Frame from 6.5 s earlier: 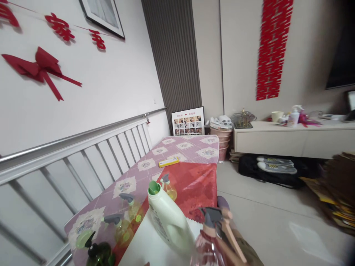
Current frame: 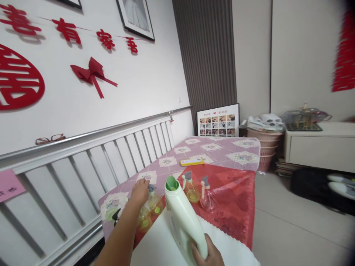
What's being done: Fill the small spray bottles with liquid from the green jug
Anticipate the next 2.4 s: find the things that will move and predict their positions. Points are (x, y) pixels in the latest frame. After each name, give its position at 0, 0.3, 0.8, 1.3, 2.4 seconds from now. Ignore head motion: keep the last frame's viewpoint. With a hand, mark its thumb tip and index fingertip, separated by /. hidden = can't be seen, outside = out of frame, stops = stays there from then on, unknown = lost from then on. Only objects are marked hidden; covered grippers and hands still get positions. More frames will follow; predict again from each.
pale green detergent jug: (185, 222) (185, 222) (184, 222) (183, 227) (183, 229)
yellow-green spray bottle: (155, 202) (155, 202) (148, 197) outside outside
grey spray head with green trigger: (151, 189) (151, 189) (139, 180) (153, 248) (160, 264)
left hand: (148, 189)/(149, 182) (150, 190)/(149, 189) (137, 182)/(140, 178) (146, 246)/(151, 236) outside
right hand: (192, 240)/(193, 237) (192, 240)/(193, 238) (192, 238)/(193, 235) (191, 239)/(193, 234) outside/(211, 249)

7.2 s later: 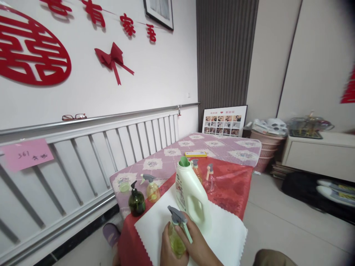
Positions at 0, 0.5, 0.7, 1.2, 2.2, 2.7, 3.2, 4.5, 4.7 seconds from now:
yellow-green spray bottle: (177, 241) (178, 240) (178, 240) (178, 239) (177, 240) (177, 241) (178, 240) (168, 216) (167, 214)
grey spray head with green trigger: (178, 216) (176, 215) (176, 217) (186, 203) (213, 199) (210, 201) hidden (211, 201) (211, 201)
left hand: (180, 241)/(168, 224) (181, 246)/(169, 224) (182, 243)/(168, 222) (182, 252)/(168, 224) stops
right hand: (176, 224)/(172, 213) (175, 226)/(172, 211) (173, 225)/(172, 217) (181, 209)/(177, 203) (212, 200)/(214, 201) (212, 201)/(212, 198) (198, 200)/(197, 196) (197, 204)/(196, 199) (197, 204)/(197, 200)

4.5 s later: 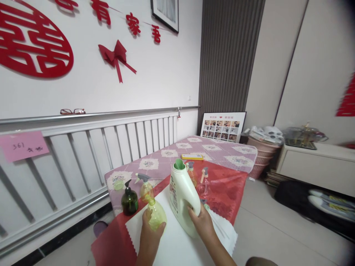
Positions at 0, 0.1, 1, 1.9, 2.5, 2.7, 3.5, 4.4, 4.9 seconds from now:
pale green detergent jug: (184, 199) (184, 199) (181, 196) (202, 215) (206, 216) stops
right hand: (189, 205)/(189, 201) (189, 206)/(189, 201) (188, 193)/(190, 191) (194, 188)/(203, 192) (191, 189)/(198, 189) unknown

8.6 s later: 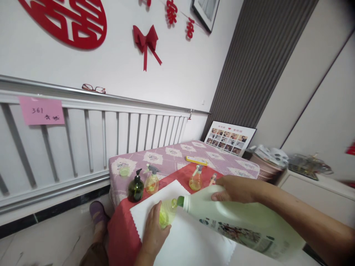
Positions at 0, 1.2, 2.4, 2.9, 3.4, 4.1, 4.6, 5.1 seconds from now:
pale green detergent jug: (239, 220) (239, 219) (239, 218) (240, 218) (239, 218) (240, 219) (240, 225) (219, 207)
right hand: (213, 198)/(219, 195) (212, 196)/(219, 195) (212, 196)/(218, 194) (212, 196)/(218, 192) (212, 195)/(217, 193) (211, 195)/(217, 192) (214, 198)/(223, 198) (215, 189)/(213, 189)

